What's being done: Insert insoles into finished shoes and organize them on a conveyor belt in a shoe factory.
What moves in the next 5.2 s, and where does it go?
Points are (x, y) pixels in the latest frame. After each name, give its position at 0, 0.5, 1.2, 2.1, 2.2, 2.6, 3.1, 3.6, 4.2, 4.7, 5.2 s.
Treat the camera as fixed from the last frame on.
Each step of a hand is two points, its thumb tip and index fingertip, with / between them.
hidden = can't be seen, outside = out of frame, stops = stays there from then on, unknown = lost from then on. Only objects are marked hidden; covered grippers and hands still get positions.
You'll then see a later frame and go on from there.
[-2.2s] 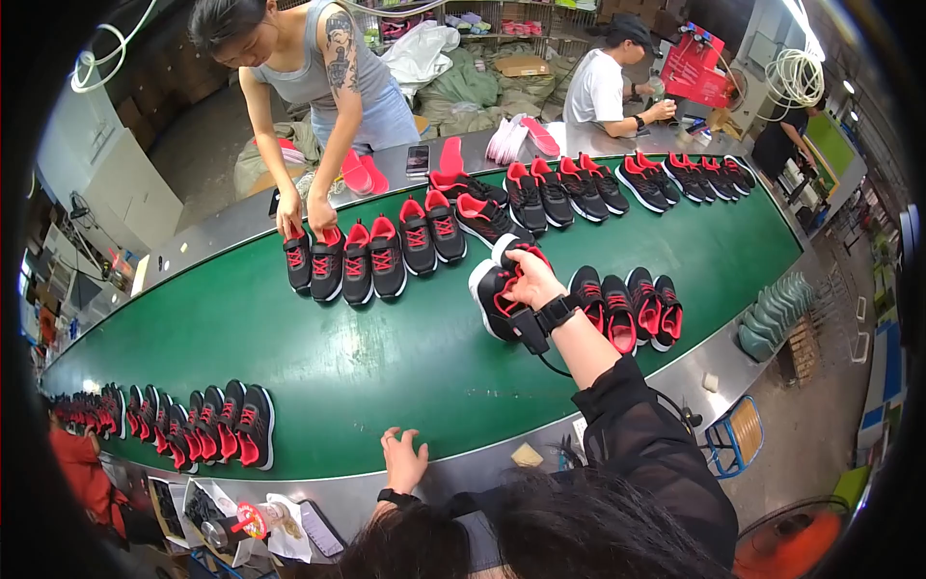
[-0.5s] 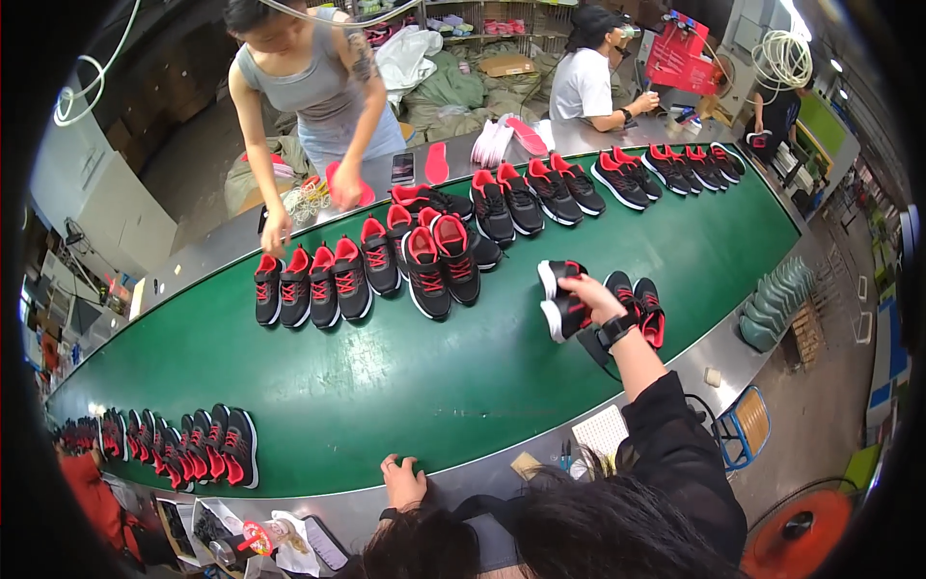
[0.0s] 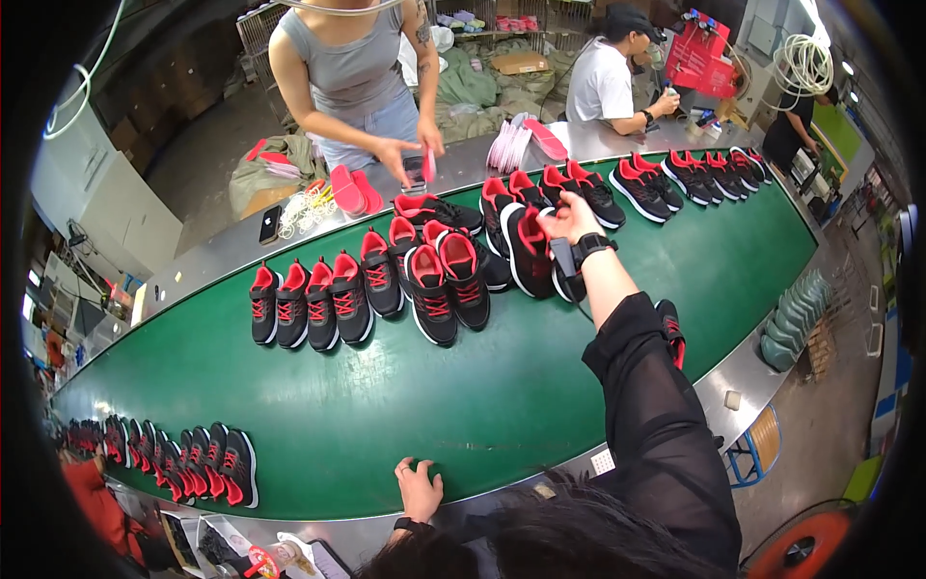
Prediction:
pair of black and red sneakers: (446, 285) (446, 285) (446, 285) (446, 285) (446, 285) (446, 285) (446, 285) (452, 287) (553, 338) (600, 369) (600, 369)
pair of black and red sneakers: (543, 250) (544, 248) (544, 248) (544, 248) (544, 248) (544, 248) (544, 248) (544, 248) (544, 248) (544, 248) (570, 236)
pair of black and red sneakers: (670, 333) (646, 336) (645, 278) (611, 240) (611, 240) (611, 240) (611, 240) (610, 243) (672, 273) (685, 315) (685, 315)
left hand: (437, 478)/(428, 464) (455, 469)/(449, 453) (456, 487)/(448, 473) (479, 476)/(470, 463) (480, 480)/(472, 467) (468, 504)/(466, 480) (472, 459)/(468, 450) (472, 292)/(452, 261) (535, 312)/(543, 319) (592, 413)/(592, 411) (516, 441)/(520, 442)
right hand: (558, 191)/(554, 202) (643, 371)/(659, 347) (648, 251)/(641, 255) (560, 413)/(556, 415) (541, 450)/(539, 448) (538, 467)/(538, 465) (553, 418)/(556, 406) (615, 262)/(612, 224) (682, 250)/(678, 251) (611, 262)/(618, 230) (565, 242)/(575, 222)

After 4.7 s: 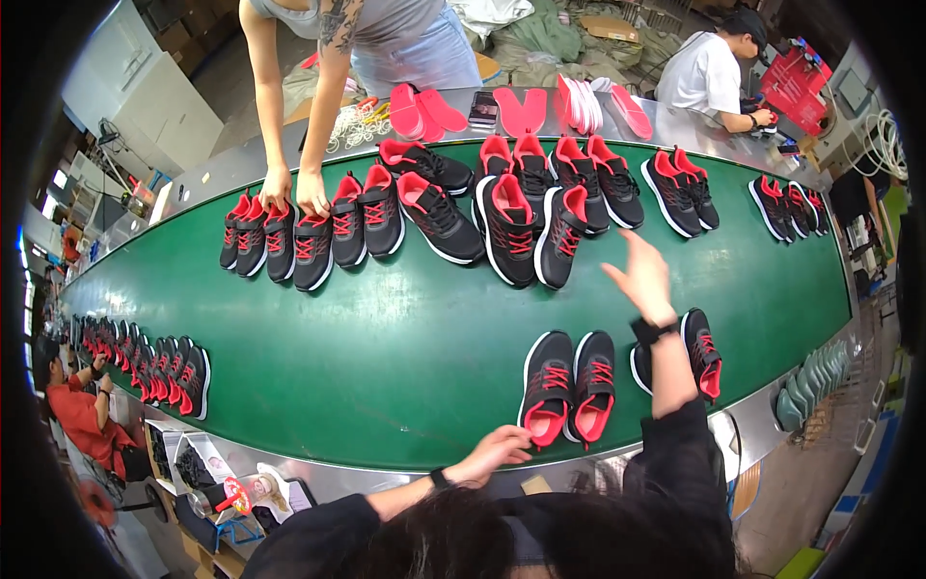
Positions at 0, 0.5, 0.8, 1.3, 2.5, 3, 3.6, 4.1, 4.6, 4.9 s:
pair of black and red sneakers: (531, 232) (567, 230) (754, 315) (754, 372) hidden hidden (754, 362) stops
pair of black and red sneakers: (365, 216) (365, 216) (365, 216) (365, 216) (365, 216) (365, 216) (417, 355) (403, 359) (389, 363) (394, 366)
pair of black and red sneakers: (243, 236) (243, 236) (243, 236) (243, 236) (209, 250) (219, 378) (203, 385) stops
pair of black and red sneakers: (297, 246) (297, 246) (297, 246) (297, 246) (286, 244) (269, 380) (259, 387) stops
stack of red and white insoles: hidden hidden hidden hidden hidden (504, 318) (504, 318) (495, 329) (463, 308) (463, 308)
left hand: (525, 439)/(531, 434) (437, 436)/(443, 438) (444, 448)/(446, 450) (408, 399)/(405, 398) (235, 256)/(211, 241) (210, 373)/(223, 398) (412, 334)/(402, 313) (421, 336)/(412, 325) (406, 334)/(401, 328) (412, 336)/(407, 328)
right hand: (616, 274)/(635, 239) (567, 234)/(588, 212) (764, 302)/(755, 305) (712, 334)/(721, 328) (286, 253)/(279, 231) (285, 409)/(286, 405) (447, 372)/(453, 345) (494, 336)/(522, 309) (461, 278)/(465, 275) (401, 285)/(405, 259)

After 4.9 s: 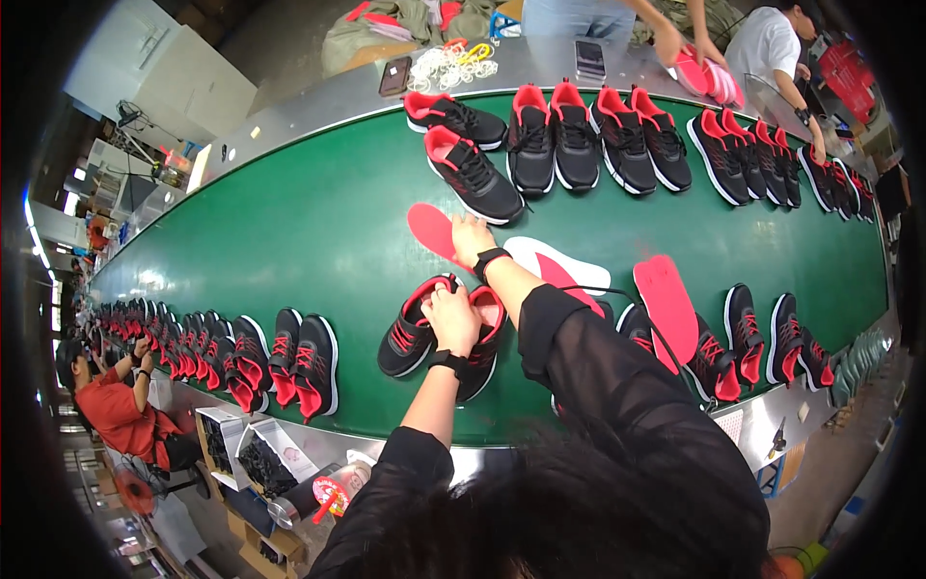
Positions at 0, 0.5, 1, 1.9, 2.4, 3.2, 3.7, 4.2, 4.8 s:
pair of black and red sneakers: (441, 333) (438, 334) (438, 337) (624, 484) (661, 504) stops
stack of red and white insoles: (557, 271) (535, 308) (736, 328) (786, 498) outside (619, 552) (657, 567) outside outside
red insole with white underside: (667, 310) (667, 310) (667, 310) (667, 310) (667, 310) (648, 301) (689, 461) (654, 507) (604, 551)
left hand: (465, 304)/(458, 295) (461, 305)/(455, 295) (445, 306)/(440, 295) (612, 519)/(617, 512) (560, 522)/(561, 522) (570, 524)/(555, 497) (574, 508)/(571, 478) (587, 506)/(590, 481) (570, 533)/(571, 503)
right hand: (449, 248)/(453, 220) (514, 294)/(543, 250) (646, 250)/(642, 243) (716, 372)/(720, 330) (610, 496)/(611, 495) (635, 352)/(629, 338) (706, 465)/(723, 440) (675, 502)/(684, 485) (613, 539)/(611, 525)

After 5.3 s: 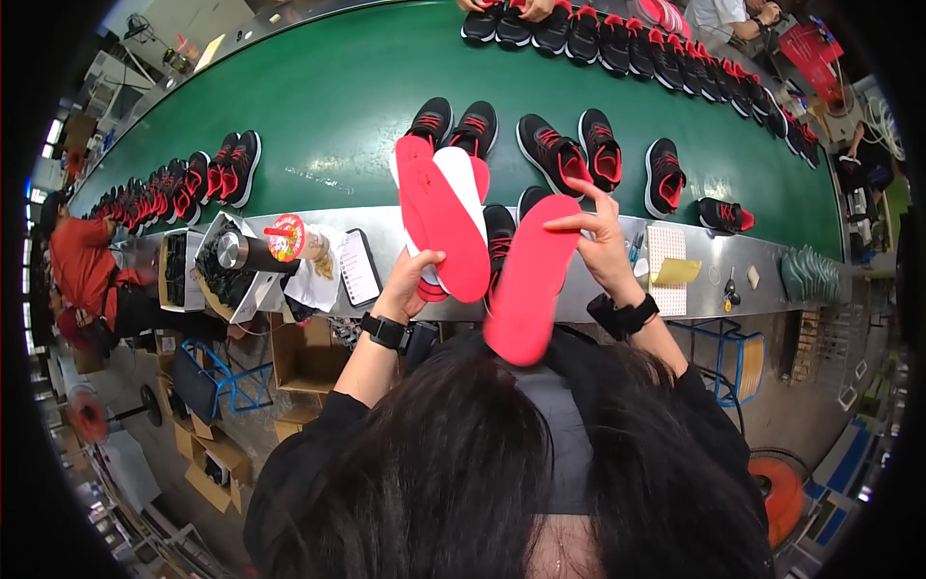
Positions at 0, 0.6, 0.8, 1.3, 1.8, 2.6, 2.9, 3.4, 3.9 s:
stack of red and white insoles: (441, 217) (449, 217) (454, 214) (396, 228) (360, 268) (355, 229) (368, 217) (397, 210) (397, 212)
red insole with white underside: (531, 279) (514, 258) (532, 222) (452, 265) (415, 251) (419, 251) (439, 255) (493, 245) (490, 240)
left hand: (441, 252)/(444, 229) (459, 255)/(461, 226) (462, 255)/(463, 224) (415, 252)/(435, 237) (380, 278)/(414, 267) (400, 261)/(431, 243) (419, 262)/(443, 243) (419, 239)/(447, 228) (414, 231)/(443, 222)
right hand: (558, 240)/(547, 226) (543, 209)/(515, 198) (543, 180)/(537, 145) (443, 236)/(434, 227) (425, 248)/(401, 258) (425, 217)/(436, 208) (445, 235)/(457, 221) (495, 223)/(495, 195) (521, 258)/(504, 237)

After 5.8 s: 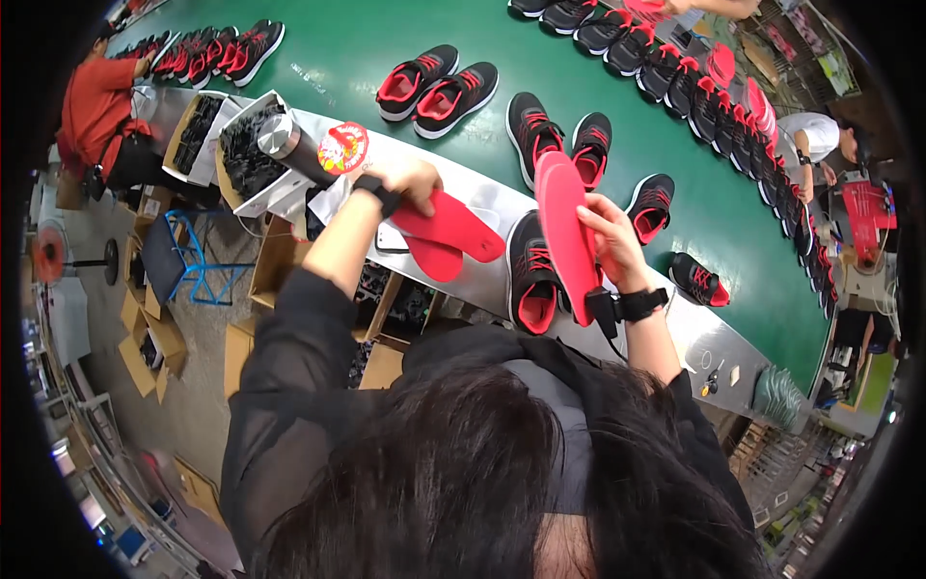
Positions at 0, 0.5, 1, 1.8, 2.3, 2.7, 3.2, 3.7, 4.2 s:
pair of black and red sneakers: (437, 90) (437, 90) (408, 65) (713, 238) (693, 337) stops
stack of red and white insoles: (446, 232) (466, 210) stops
red insole with white underside: (566, 236) (494, 234) (397, 282) (451, 232) (530, 231) (528, 254) (394, 262) (391, 257) (442, 242)
left hand: (426, 216)/(433, 191) (471, 206)/(483, 203) (407, 290)/(411, 269) (439, 217)/(463, 214) (527, 219)/(549, 202) (542, 260)/(530, 217) (408, 261)/(381, 242) (403, 256)/(375, 240) (427, 244)/(435, 227)
right hand: (586, 208)/(579, 200) (508, 210)/(507, 205) (393, 117)/(399, 91) (694, 287)/(712, 265) (667, 348)/(674, 336) (544, 257)/(539, 245) (525, 228)/(518, 224) (463, 231)/(501, 193) (518, 189)/(540, 183)

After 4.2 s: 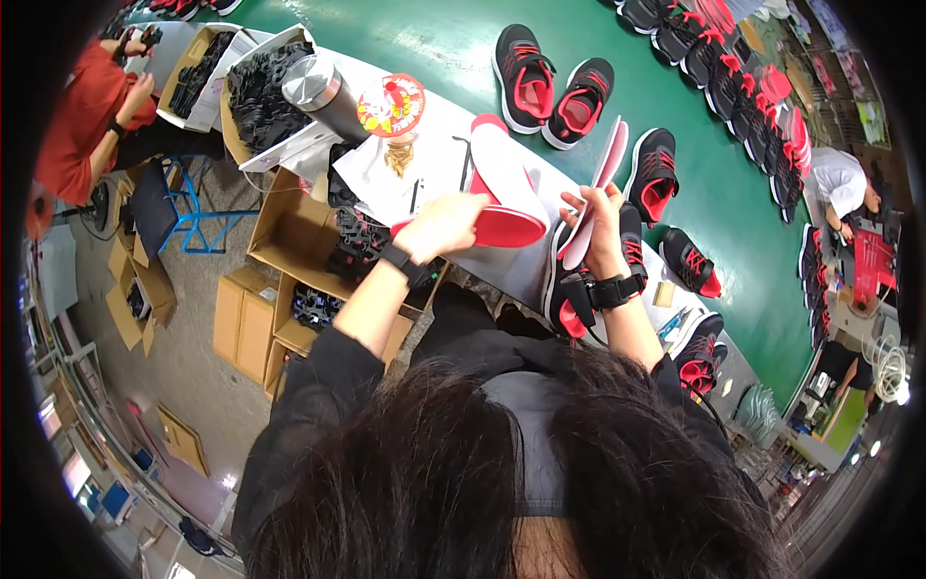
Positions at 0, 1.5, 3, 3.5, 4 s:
stack of red and white insoles: (499, 181) (538, 220) (504, 205) (521, 219) (535, 285)
red insole with white underside: (485, 227) (578, 228) (583, 258) (631, 242) (607, 151)
left hand: (468, 228)/(479, 209) (497, 266)/(508, 250) (504, 189)/(512, 188) (524, 216)/(540, 183) (548, 238)/(568, 226)
right hand: (583, 187)/(599, 180) (566, 247)/(582, 207) (571, 254)/(574, 240) (630, 240)/(614, 207) (596, 207)/(579, 167)

